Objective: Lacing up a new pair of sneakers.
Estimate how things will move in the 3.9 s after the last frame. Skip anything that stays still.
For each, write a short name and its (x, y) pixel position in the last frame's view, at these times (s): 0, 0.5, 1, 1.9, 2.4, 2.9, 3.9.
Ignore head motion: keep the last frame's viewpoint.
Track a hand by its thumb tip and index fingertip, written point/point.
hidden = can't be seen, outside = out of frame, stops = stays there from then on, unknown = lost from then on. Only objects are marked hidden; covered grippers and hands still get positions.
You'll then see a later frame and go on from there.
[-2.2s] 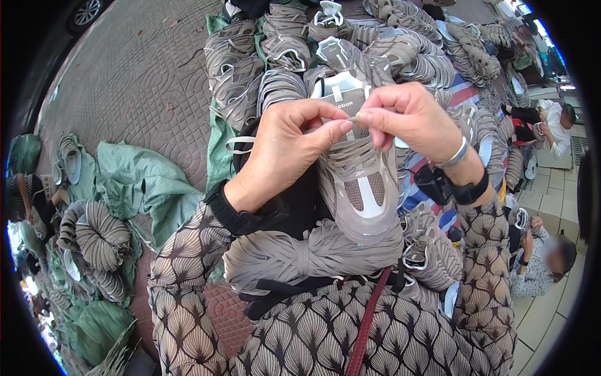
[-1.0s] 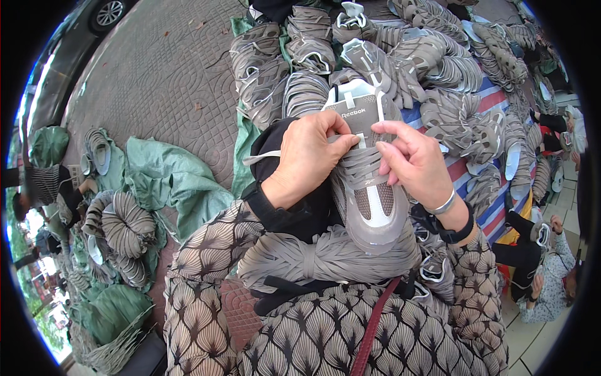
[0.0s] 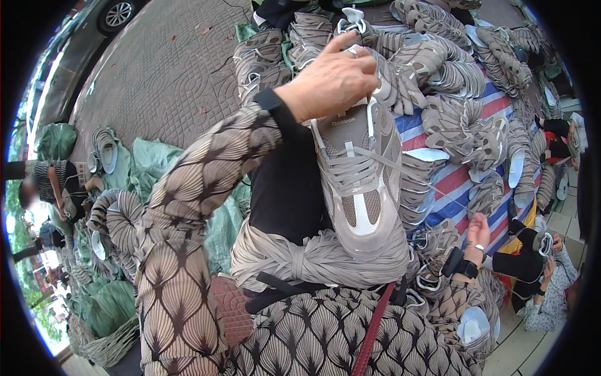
flat grey shoelace: (355, 162) (352, 159) (357, 161) (352, 159) (347, 158) (331, 155) (339, 175)
left hand: (360, 92)/(366, 92) (328, 155)/(325, 146) (341, 154)/(332, 150) (336, 141)/(322, 139) (295, 133)/(291, 134) (265, 163)/(271, 148) (315, 178)/(313, 193)
right hand: (487, 221)/(487, 218) (399, 164)/(401, 148) (383, 164)/(385, 149) (380, 141)/(384, 140) (408, 131)/(401, 121) (345, 151)/(342, 147) (352, 169)/(340, 149)

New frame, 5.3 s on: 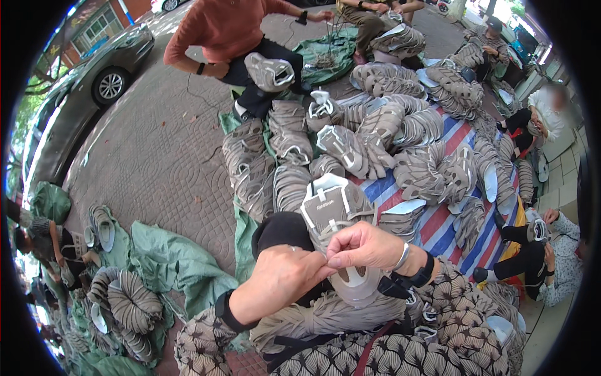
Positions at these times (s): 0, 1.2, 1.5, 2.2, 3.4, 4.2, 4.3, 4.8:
grey Reebok sneaker upper: (342, 235) (348, 238) (346, 237) (347, 235) (360, 236) stops
flat grey shoelace: (333, 246) (341, 231) (340, 227) (339, 225) (354, 232) stops
left hand: (330, 269)/(311, 270) (327, 226)/(323, 221) (325, 220)/(321, 216) (162, 294)/(161, 297) (180, 267)/(186, 267) (315, 236)/(317, 234) (319, 236)/(319, 235) (324, 231)/(321, 230)
right hand: (330, 263)/(329, 265) (346, 213)/(349, 209) (341, 214)/(341, 209) (392, 224)/(391, 217) (481, 208)/(479, 199) (384, 214)/(365, 205) (381, 212)/(369, 203) (375, 215)/(364, 205)

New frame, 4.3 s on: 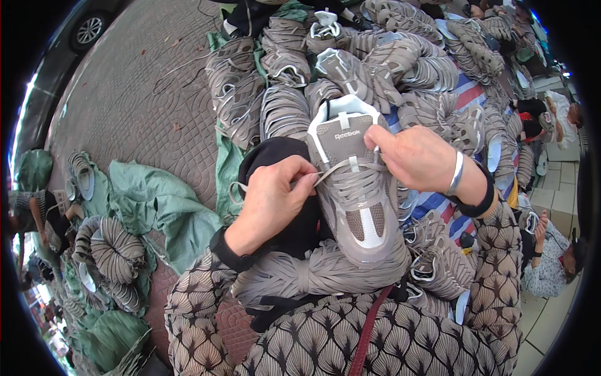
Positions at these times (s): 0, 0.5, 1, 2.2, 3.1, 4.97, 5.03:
grey Reebok sneaker upper: (358, 183) (359, 181) (340, 189) (364, 180) (349, 181) stops
flat grey shoelace: (353, 178) (354, 177) (330, 178) (357, 172) (345, 173) (348, 172) (342, 171)
left hand: (312, 175)/(312, 175) (319, 171)/(315, 168) (279, 170)/(292, 156) (337, 23)/(346, 36) (319, 184)/(308, 166) (344, 152)/(339, 120) (327, 138)/(318, 108)
right hand: (390, 157)/(378, 143) (382, 159)/(371, 144) (347, 156)/(347, 143) outside (358, 37)/(342, 50) (374, 26)/(353, 35) (376, 19)/(362, 30)

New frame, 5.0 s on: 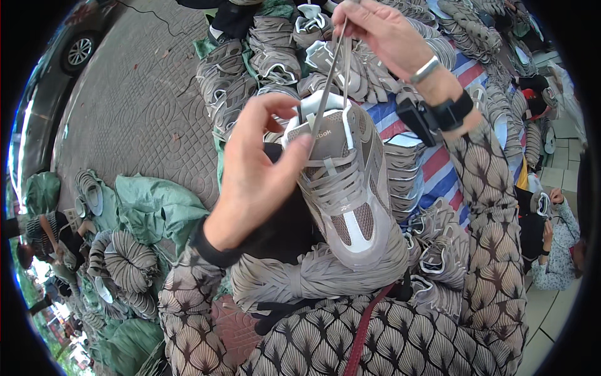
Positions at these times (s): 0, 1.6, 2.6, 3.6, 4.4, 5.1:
grey Reebok sneaker upper: (340, 184) (325, 203) (344, 182) stops
flat grey shoelace: (333, 172) (319, 190) (341, 172) (339, 177) (334, 171) (331, 173)
left hand: (310, 142)/(298, 110) (106, 155)/(113, 130) (289, 170)/(287, 168) (298, 170)/(303, 155) (283, 46)/(286, 51) (285, 31)/(307, 38)
right hand: (353, 5)/(339, 19) (545, 106)/(546, 122) (375, 141)/(385, 149) (382, 146)/(360, 126) (309, 36)/(305, 39) outside

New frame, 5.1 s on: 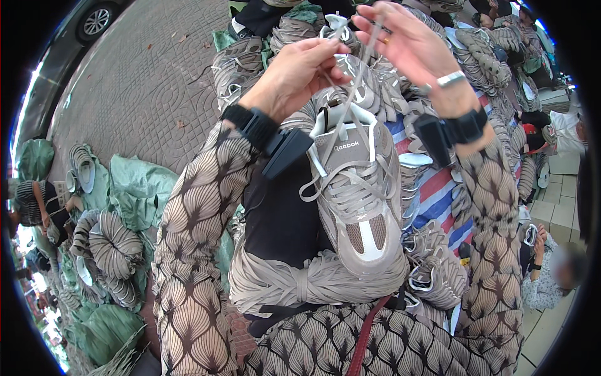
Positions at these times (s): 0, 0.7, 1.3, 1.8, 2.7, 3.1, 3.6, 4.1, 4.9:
flat grey shoelace: (349, 183) (357, 181) (354, 180) (356, 178) (344, 180) (350, 178) (339, 194) (349, 192) (352, 181)
left hand: (329, 39)/(347, 50) (350, 147)/(346, 140) (364, 155)/(365, 146) (349, 151)/(339, 150) (180, 134)/(194, 134) (166, 148)/(177, 137) (268, 156)/(268, 149) (314, 170)/(310, 172) (315, 167)/(324, 148)
right hand: (393, 1)/(385, 5) (388, 151)/(382, 132) (390, 147)/(386, 133) (395, 138)/(381, 129) (362, 165)/(364, 161) (391, 159)/(389, 155) (363, 197)/(362, 190) (368, 171)/(366, 165) (357, 158)/(359, 160)

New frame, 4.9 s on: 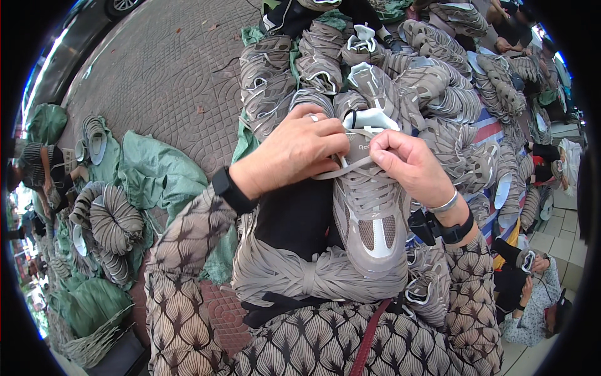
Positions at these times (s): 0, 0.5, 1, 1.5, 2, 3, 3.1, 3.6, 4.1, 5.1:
grey Reebok sneaker upper: (372, 194) (370, 195) (371, 195) (369, 200) (372, 197) (309, 114) (308, 114) (367, 244) hidden hidden
grey Reebok sneaker upper: hidden hidden hidden hidden hidden (377, 133) (414, 110) (375, 165) (375, 194) (382, 209)
left hand: (332, 164)/(344, 147) (328, 99)/(316, 104) (306, 126)/(319, 111) (328, 189)/(336, 170) (343, 226)/(356, 183) (241, 129)/(249, 126) (244, 143)/(248, 127) (344, 265)/(375, 241) (353, 241)/(373, 212) (373, 322)/(363, 327)
right hand: (374, 160)/(375, 163) (374, 161)/(375, 168) (426, 174)/(416, 157) (398, 184)/(397, 175) (388, 198)/(393, 168) (431, 124)/(432, 119) (441, 133)/(443, 127) (406, 139)/(400, 126) (416, 178)/(417, 161) (519, 265)/(519, 273)

